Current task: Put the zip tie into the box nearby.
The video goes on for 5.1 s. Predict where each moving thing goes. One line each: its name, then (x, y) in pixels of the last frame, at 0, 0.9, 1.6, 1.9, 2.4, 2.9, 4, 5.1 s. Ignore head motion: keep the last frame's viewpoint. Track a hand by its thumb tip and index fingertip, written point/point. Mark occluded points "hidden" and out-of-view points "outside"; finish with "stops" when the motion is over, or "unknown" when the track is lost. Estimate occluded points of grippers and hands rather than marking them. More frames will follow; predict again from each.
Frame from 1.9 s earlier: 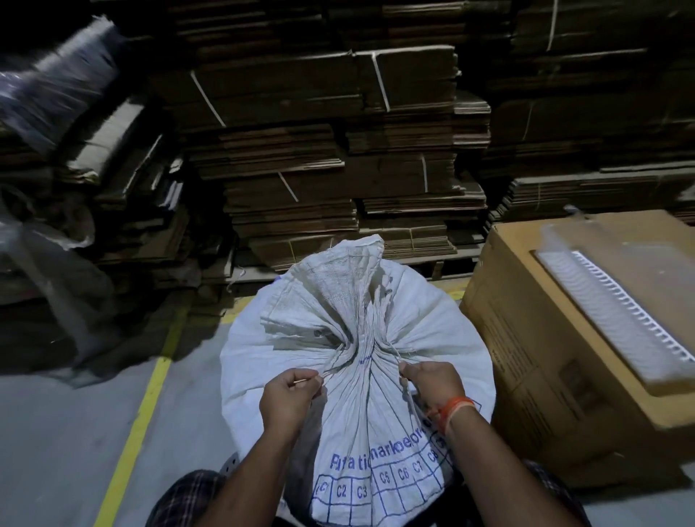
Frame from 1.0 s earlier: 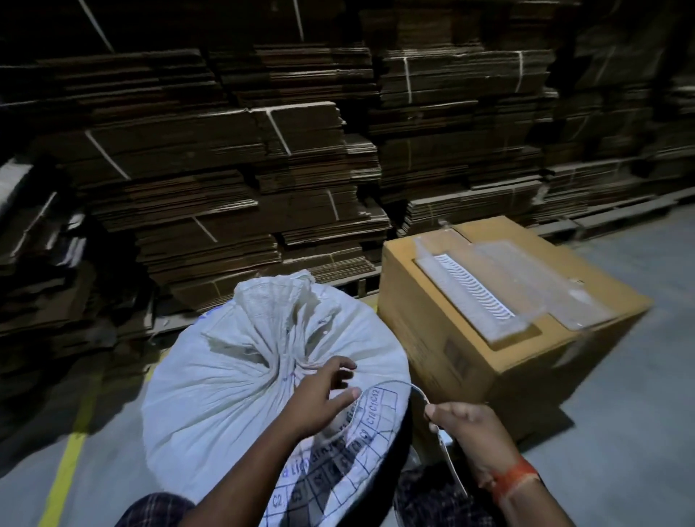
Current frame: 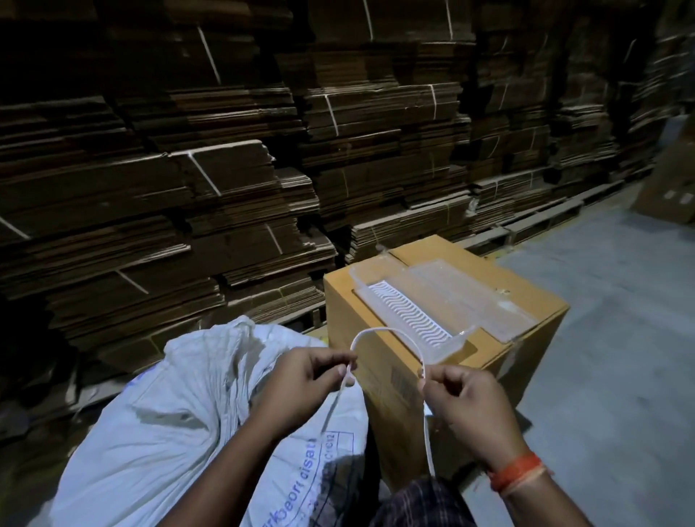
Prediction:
white zip tie: (400, 332) (410, 271) (427, 309) stops
translucent plastic lid: (472, 299) (472, 299) (472, 299) (472, 299) (475, 301) (473, 289) (438, 288) (407, 309)
left hand: (340, 368)/(356, 356) (391, 300)/(392, 297) (413, 282)/(413, 276) (441, 271)/(440, 267) (440, 277)/(443, 279) (443, 247)/(433, 253) (391, 254)/(394, 249) (372, 263)/(371, 254)
right hand: (424, 384)/(419, 389) (429, 290)/(430, 289) (471, 289)/(465, 293) (506, 310)/(503, 313) (513, 327)/(513, 324) (524, 318)/(518, 310) (492, 316)/(502, 312) (447, 321)/(466, 309)

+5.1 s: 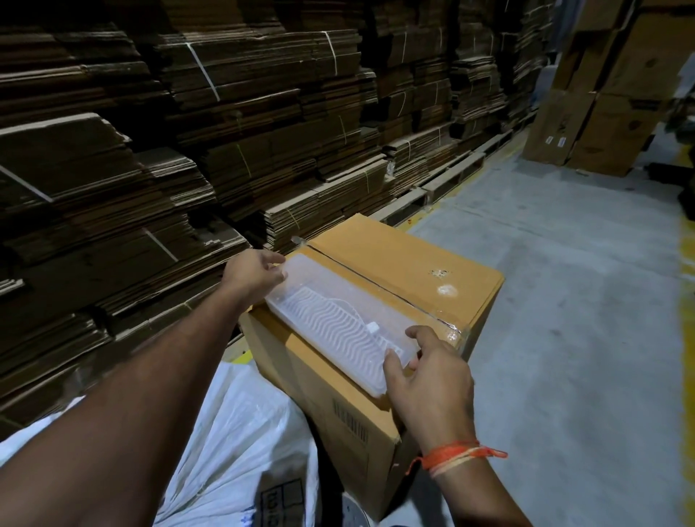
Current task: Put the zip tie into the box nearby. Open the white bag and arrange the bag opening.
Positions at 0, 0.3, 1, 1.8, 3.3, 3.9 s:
white woven sack: (233, 451) (233, 451) (233, 451) (233, 451) outside outside
translucent plastic lid: (339, 321) (340, 321) (337, 323) (348, 317) (362, 280) (362, 280)
left hand: (286, 270)/(283, 256) (282, 267)/(284, 257) (281, 267)/(285, 264) (261, 286)/(265, 277) outside outside
right hand: (390, 342)/(410, 319) (407, 340)/(413, 325) (409, 346)/(412, 333) (381, 365)/(385, 362) outside/(125, 525) (112, 491)/(107, 490)

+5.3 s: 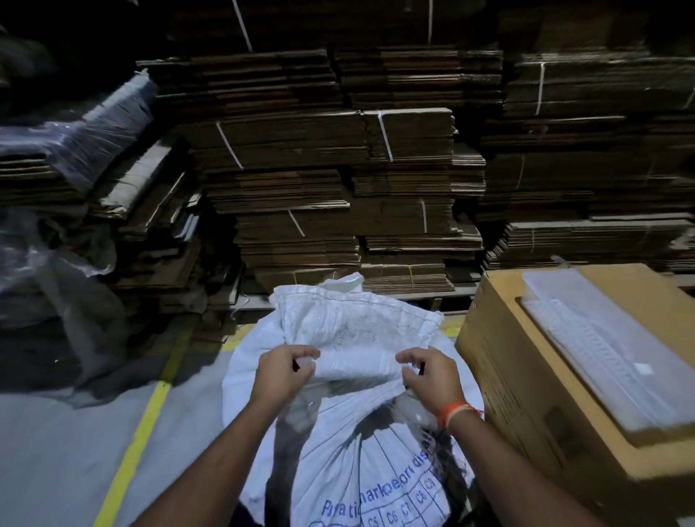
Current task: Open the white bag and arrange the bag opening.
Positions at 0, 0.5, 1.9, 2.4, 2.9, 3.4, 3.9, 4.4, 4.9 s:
white woven sack: (353, 402) (355, 433) (346, 398) (351, 400) (358, 419) (357, 435) (353, 431) (349, 415) (355, 407)
left hand: (308, 366)/(319, 358) (315, 386)/(319, 379) (281, 375)/(279, 370) (274, 363)/(277, 357) (241, 364)/(249, 356) (224, 374)/(235, 366) (263, 380)/(262, 365) (362, 410)/(367, 393) (322, 459)/(339, 437)
right hand: (407, 372)/(398, 362) (393, 442)/(396, 451) (351, 317)/(343, 307) (407, 344)/(400, 326) (485, 447)/(489, 428) (489, 505)/(496, 485) (480, 477)/(483, 457) (382, 367)/(362, 352) (407, 346)/(397, 343)

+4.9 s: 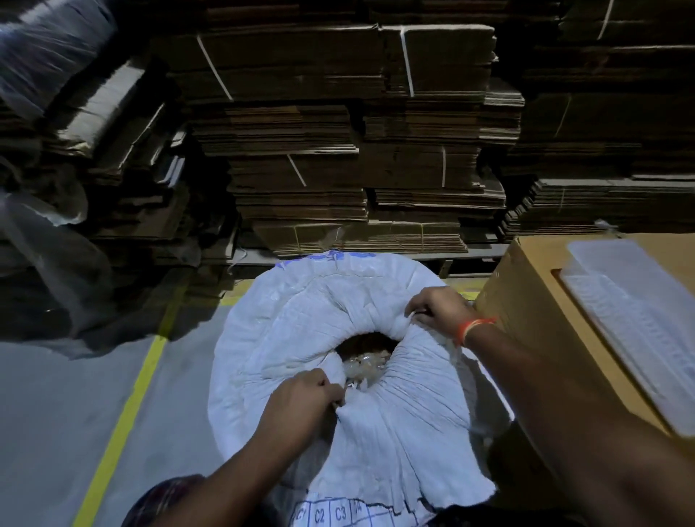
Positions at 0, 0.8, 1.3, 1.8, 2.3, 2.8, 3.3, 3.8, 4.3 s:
white woven sack: (358, 386) (358, 386) (362, 394) (362, 375) (361, 376) (366, 388) (368, 384) (364, 386) (359, 400)
left hand: (320, 441)/(340, 419) (273, 445)/(282, 435) (312, 376)/(324, 365) (347, 331)/(365, 308) (349, 319)/(355, 319) (312, 275)/(318, 277) (319, 271)/(324, 272) (320, 285)/(322, 276) (318, 342)/(318, 330)
right hand: (420, 320)/(408, 316) (450, 313)/(447, 309) (430, 357)/(434, 350) (389, 372)/(409, 343) (406, 370)/(408, 361) (454, 428)/(457, 419) (455, 429)/(459, 421) (439, 421)/(444, 411) (416, 338)/(413, 326)

